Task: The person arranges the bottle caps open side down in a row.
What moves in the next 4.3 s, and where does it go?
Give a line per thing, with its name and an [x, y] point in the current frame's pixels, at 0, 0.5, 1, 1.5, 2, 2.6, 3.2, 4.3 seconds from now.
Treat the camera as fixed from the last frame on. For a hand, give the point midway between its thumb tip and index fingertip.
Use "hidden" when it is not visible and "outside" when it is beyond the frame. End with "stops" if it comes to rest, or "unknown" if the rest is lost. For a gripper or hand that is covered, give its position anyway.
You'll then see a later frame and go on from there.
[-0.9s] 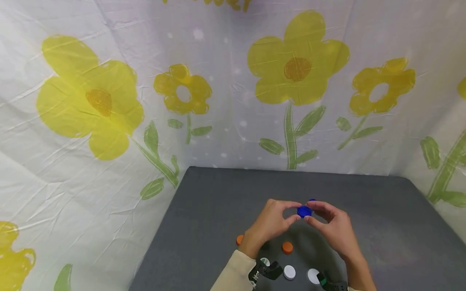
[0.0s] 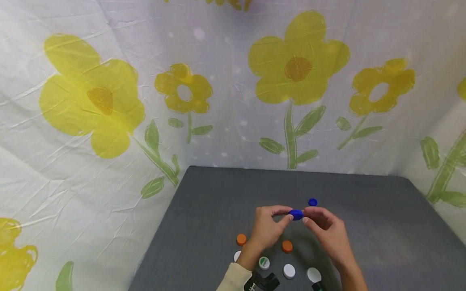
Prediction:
large blue bottle cap: [296, 215] [294, 216] [297, 217] [311, 221] [313, 239] [310, 246] stops
left hand: [289, 213] [285, 214] [289, 213] [303, 219] [306, 236] [303, 243] [303, 245] [301, 202]
right hand: [298, 212] [293, 217] [295, 217] [308, 222] [311, 241] [307, 248] [307, 250] [318, 214]

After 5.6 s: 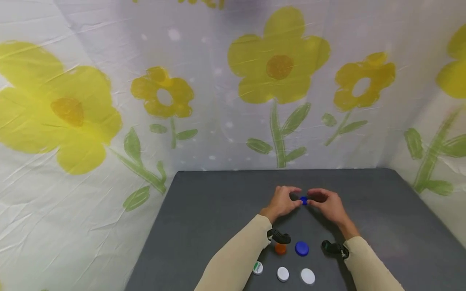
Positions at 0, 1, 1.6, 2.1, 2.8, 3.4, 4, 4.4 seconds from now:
small blue bottle cap: [304, 200] [304, 199] [304, 187] [299, 201] [291, 224] [287, 223] [303, 222] [321, 230]
left hand: [297, 196] [299, 196] [299, 184] [293, 198] [285, 224] [280, 221] [297, 221] [316, 228]
right hand: [303, 196] [302, 197] [302, 187] [296, 201] [287, 220] [285, 225] [301, 224] [319, 232]

